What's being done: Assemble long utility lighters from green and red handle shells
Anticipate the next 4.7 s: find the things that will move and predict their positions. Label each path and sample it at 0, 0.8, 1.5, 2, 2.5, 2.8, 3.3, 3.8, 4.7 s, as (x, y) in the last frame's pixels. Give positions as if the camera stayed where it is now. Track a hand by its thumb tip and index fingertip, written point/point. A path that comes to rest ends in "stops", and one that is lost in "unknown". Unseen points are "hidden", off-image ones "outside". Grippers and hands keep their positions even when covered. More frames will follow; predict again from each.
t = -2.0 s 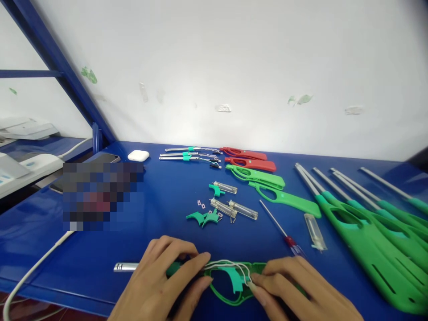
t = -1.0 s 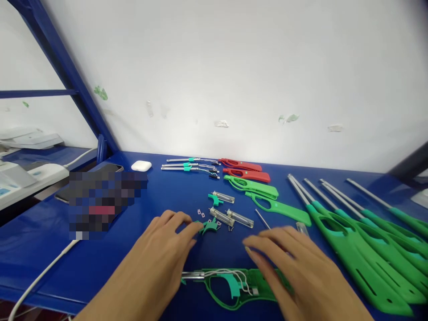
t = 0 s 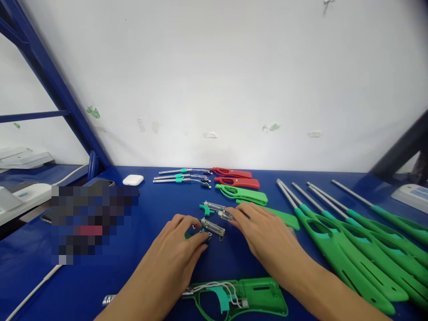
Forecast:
clear gas cartridge: (229, 217) (229, 217) (229, 217) (226, 221) (225, 221) (224, 224) (223, 233) (222, 235) (217, 244)
small white plastic valve lever: hidden hidden hidden hidden hidden hidden (200, 224) (204, 234) (209, 245)
left hand: (199, 240)/(211, 243) (199, 243)/(214, 239) (196, 240)/(203, 249) (196, 241)/(204, 248) (201, 245)/(205, 251) (203, 239)/(208, 247) (194, 224)/(203, 227) (204, 230)/(213, 231) (207, 235)/(195, 258)
right hand: (237, 223)/(226, 214) (236, 221)/(226, 216) (234, 223)/(225, 216) (234, 224)/(222, 219) (235, 225)/(222, 223) (233, 226)/(221, 223) (225, 230)/(217, 228) (222, 235)/(216, 233) (237, 241)/(213, 233)

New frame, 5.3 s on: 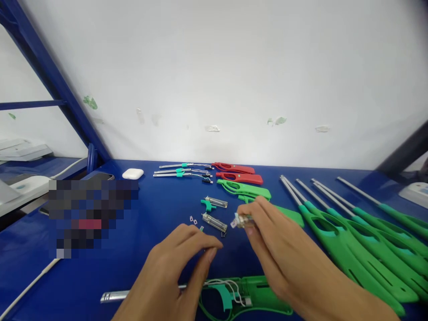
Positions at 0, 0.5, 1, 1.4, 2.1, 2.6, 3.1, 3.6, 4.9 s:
open green lighter shell with metal nozzle and wires: (214, 291) (215, 293) (217, 296) (220, 288) (223, 289) (224, 292) (225, 297) (226, 301) (227, 301)
clear gas cartridge: (246, 219) (264, 304) (260, 298) (257, 293) (267, 257) (253, 266) (249, 267) (245, 270) (243, 271)
small white plastic valve lever: (234, 223) hidden hidden hidden (256, 263) (243, 268) (240, 269) (238, 272) (237, 272)
right hand: (249, 230)/(235, 222) (268, 278)/(239, 273) (260, 278)/(235, 279) (243, 272)/(238, 274) (259, 265)/(246, 246) (246, 276)/(247, 259) (251, 270)/(248, 271) (246, 274)/(244, 269) (248, 281)/(240, 270)

